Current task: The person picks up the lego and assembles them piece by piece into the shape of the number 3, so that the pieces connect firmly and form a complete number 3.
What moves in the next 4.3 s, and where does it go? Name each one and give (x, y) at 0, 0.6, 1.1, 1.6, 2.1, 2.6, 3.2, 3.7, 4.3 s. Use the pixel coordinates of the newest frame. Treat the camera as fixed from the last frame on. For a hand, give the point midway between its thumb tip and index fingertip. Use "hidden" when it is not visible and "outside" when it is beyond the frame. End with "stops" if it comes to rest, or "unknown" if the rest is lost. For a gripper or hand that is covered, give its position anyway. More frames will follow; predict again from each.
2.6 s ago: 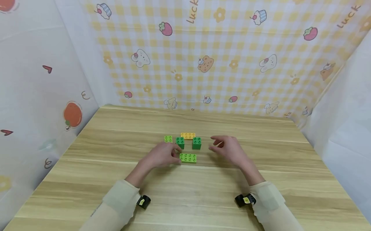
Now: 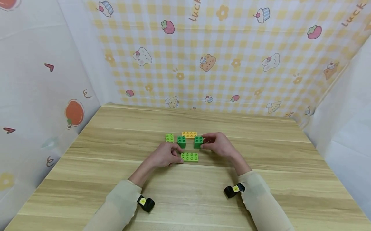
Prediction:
dark green square lego brick: (198, 142) (198, 142) (198, 142) (198, 143) (199, 142) (199, 143) (198, 145) (196, 148) (196, 150)
right hand: (199, 142) (198, 143) (198, 142) (198, 142) (199, 142) (199, 143) (198, 144) (196, 147) (195, 149)

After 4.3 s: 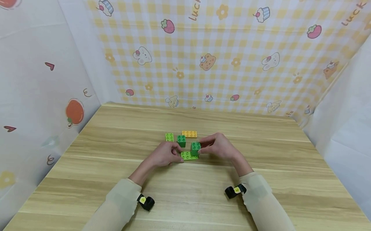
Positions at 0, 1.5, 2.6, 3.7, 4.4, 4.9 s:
left hand: (181, 159) (181, 159) (181, 159) (181, 158) (169, 149) (163, 145)

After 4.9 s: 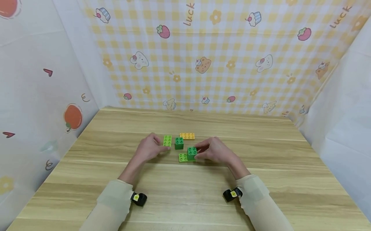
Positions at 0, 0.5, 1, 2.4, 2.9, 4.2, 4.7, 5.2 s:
lime green flat lego plate: (167, 141) (167, 141) (167, 141) (167, 133) (169, 129) (185, 139) (187, 146) (188, 148)
left hand: (162, 147) (163, 148) (164, 148) (161, 137) (163, 133) (176, 143) (179, 150) (179, 151)

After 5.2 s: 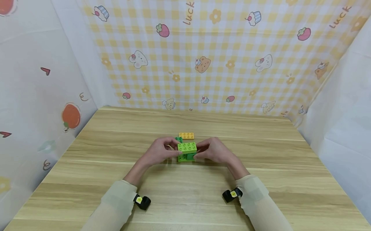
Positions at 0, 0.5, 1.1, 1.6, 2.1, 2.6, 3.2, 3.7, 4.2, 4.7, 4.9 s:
left hand: (179, 151) (179, 151) (179, 151) (179, 151) (179, 151) (179, 151) (176, 147) (172, 141) stops

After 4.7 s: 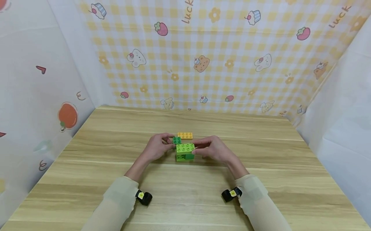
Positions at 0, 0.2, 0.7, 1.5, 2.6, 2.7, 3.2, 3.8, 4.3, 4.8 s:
dark green square lego brick: (177, 141) (176, 141) (177, 141) (177, 139) (179, 137) (179, 137) (178, 136) (180, 135) (182, 134) (184, 136)
left hand: (172, 141) (172, 141) (172, 141) (173, 139) (174, 137) (175, 137) (175, 135) (176, 134) (178, 134) (180, 135)

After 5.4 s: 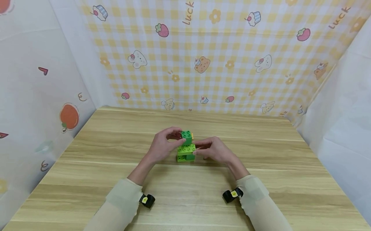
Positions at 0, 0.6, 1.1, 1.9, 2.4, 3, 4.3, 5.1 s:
dark green square lego brick: (187, 138) (188, 140) (189, 141) stops
left hand: (183, 136) (184, 138) (186, 139) (187, 141) (187, 142) stops

